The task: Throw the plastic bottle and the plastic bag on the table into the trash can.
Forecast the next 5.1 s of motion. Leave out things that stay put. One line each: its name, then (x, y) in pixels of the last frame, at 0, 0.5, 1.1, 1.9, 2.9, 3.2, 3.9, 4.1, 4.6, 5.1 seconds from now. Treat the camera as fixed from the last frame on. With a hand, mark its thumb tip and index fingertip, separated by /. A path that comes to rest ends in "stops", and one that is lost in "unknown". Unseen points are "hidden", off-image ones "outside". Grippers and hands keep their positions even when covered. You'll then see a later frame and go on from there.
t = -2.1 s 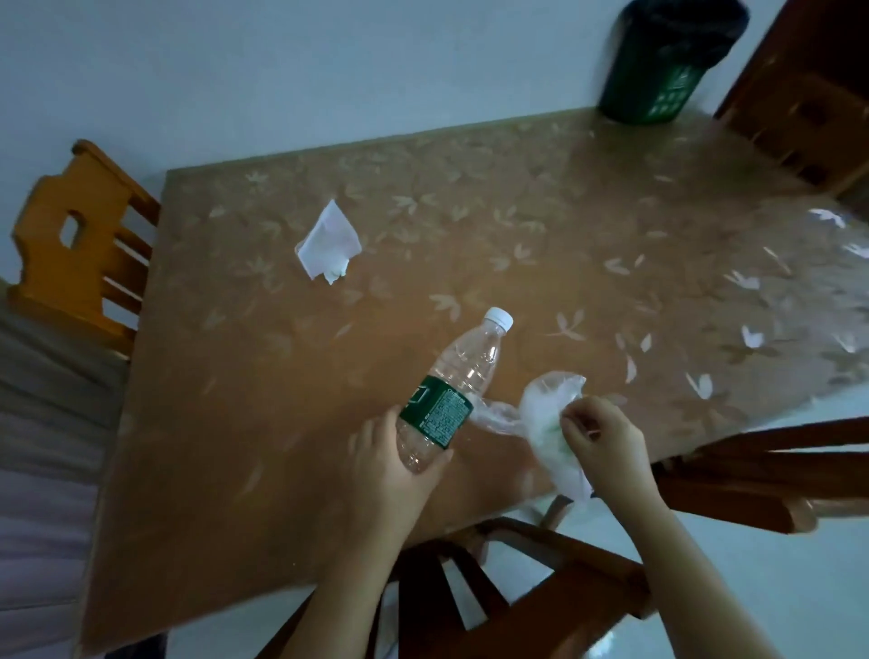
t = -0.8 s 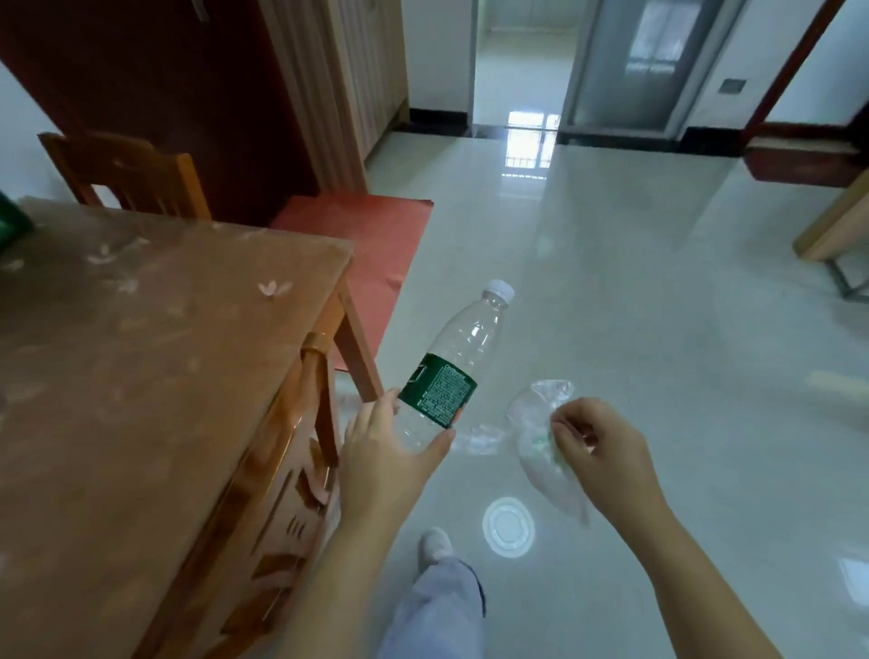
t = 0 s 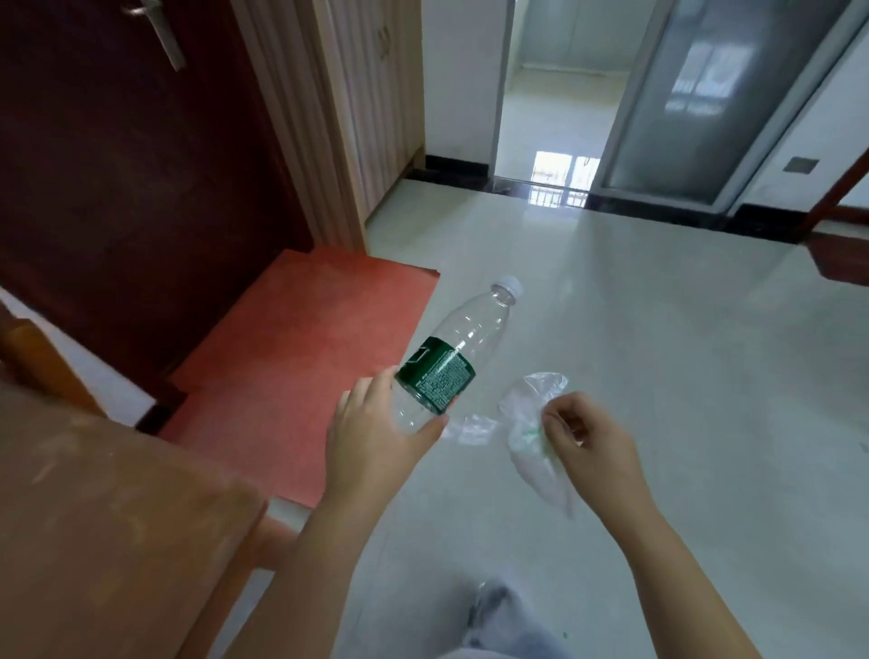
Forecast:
clear plastic bottle with green label: (451, 356) (313, 210) (135, 166) outside outside outside outside outside outside outside
crumpled translucent plastic bag: (531, 433) (416, 298) (271, 258) (66, 285) outside outside outside outside hidden hidden
left hand: (445, 410)/(397, 360) (329, 260)/(282, 245) (167, 197)/(115, 211) outside outside outside outside outside outside outside
right hand: (551, 424)/(543, 427) (401, 228)/(395, 227) (226, 163)/(218, 160) outside outside outside outside outside outside outside

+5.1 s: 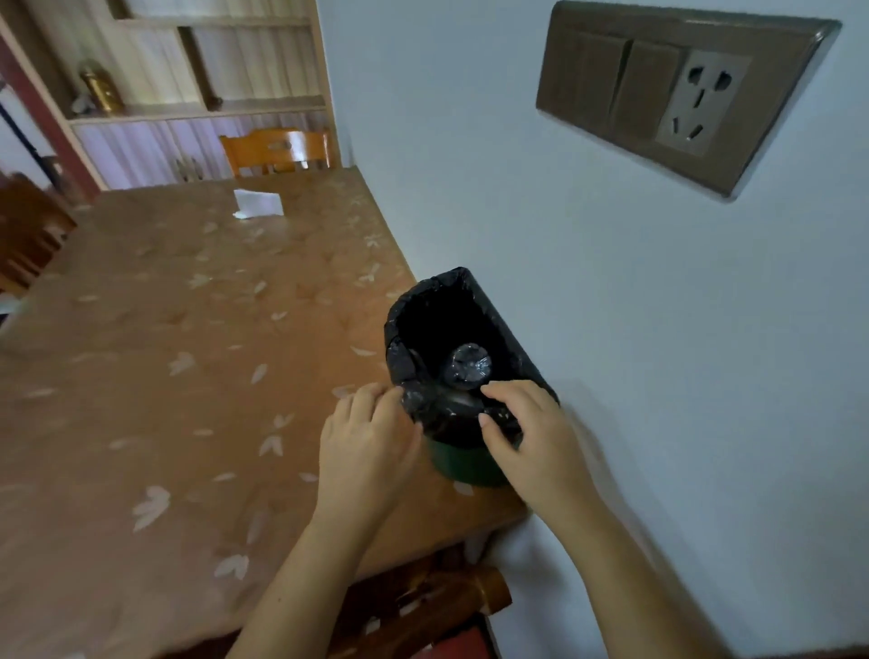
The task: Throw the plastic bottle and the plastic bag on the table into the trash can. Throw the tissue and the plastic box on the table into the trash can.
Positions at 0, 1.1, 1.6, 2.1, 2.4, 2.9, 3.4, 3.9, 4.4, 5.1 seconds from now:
right hand: (481, 414)/(478, 387) outside outside outside outside outside outside outside outside (82, 130)/(94, 129)

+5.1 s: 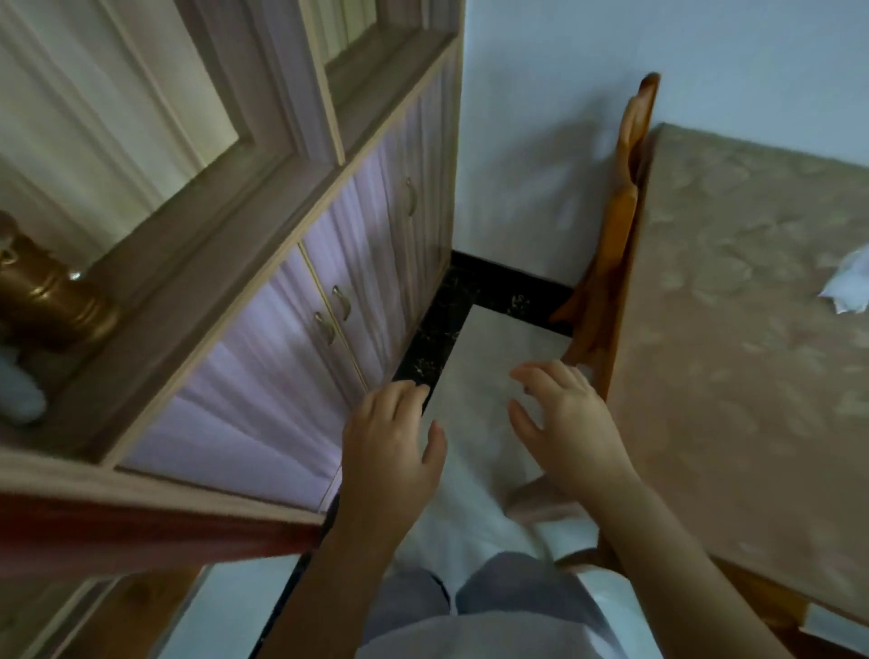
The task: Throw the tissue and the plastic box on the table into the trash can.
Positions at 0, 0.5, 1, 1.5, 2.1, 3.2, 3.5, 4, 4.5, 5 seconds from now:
clear triangular plastic box: (850, 277) (850, 277) (850, 277) (850, 277) outside (792, 197) (788, 205) (781, 231) (841, 304) outside
crumpled white tissue: (850, 304) (850, 304) (850, 304) (850, 304) (850, 304) (830, 295) (775, 297) (720, 314) (750, 388) outside
left hand: (433, 419)/(421, 398) (551, 242)/(547, 234) (700, 210)/(703, 206) (834, 192)/(839, 198) outside (787, 182)/(798, 170) (774, 186)/(793, 172) (765, 204)/(784, 193) (810, 260)/(844, 244) (718, 629)/(766, 658)
right hand: (511, 404)/(512, 373) (624, 262)/(633, 245) (751, 275)/(776, 264) (848, 282)/outside outside (820, 298)/(838, 298) (764, 303)/(779, 297) (714, 319)/(717, 315) (734, 388)/(742, 384) outside

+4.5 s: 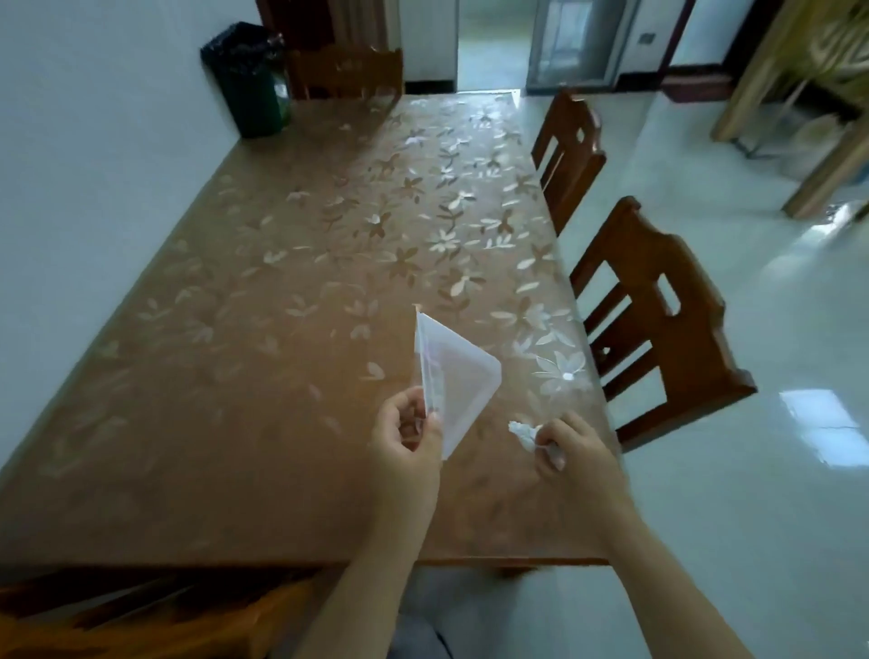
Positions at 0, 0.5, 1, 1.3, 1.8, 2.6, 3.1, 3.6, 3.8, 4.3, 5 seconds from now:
clear triangular plastic box: (455, 379) outside outside outside outside (702, 51) (622, 30) (525, 9) (486, 8) outside outside
crumpled white tissue: (530, 438) outside outside outside outside (735, 60) (646, 28) (538, 10) (498, 5) outside outside
left hand: (433, 411)/(427, 388) outside outside outside outside (699, 50)/(704, 39) (619, 26)/(622, 16) (527, 8)/outside (488, 3)/outside outside outside
right hand: (539, 452)/(542, 449) outside outside outside outside (742, 63)/(744, 57) (651, 31)/(652, 27) (542, 11)/(542, 8) (503, 7)/(502, 4) outside (349, 2)/outside

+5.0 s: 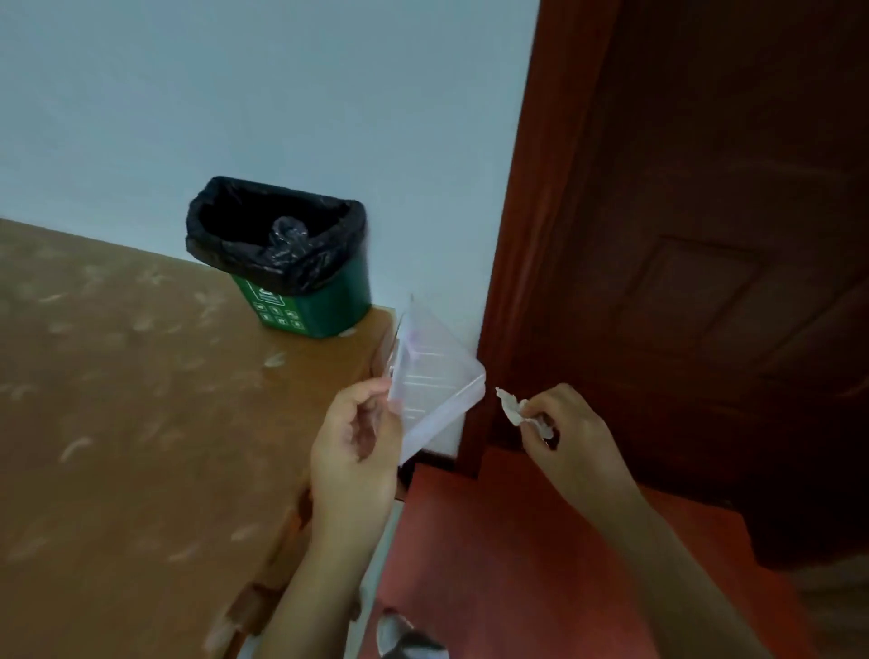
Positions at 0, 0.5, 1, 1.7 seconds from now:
clear triangular plastic box: (433, 379) (272, 303) (217, 279) (233, 194)
crumpled white tissue: (520, 412) (358, 289) (276, 198) hidden
left hand: (392, 403)/(398, 384) (248, 327)/(239, 310) (205, 304)/(185, 290) (218, 204)/(200, 193)
right hand: (528, 425)/(524, 415) (364, 297)/(361, 293) (277, 201)/(273, 191) (355, 225)/(350, 212)

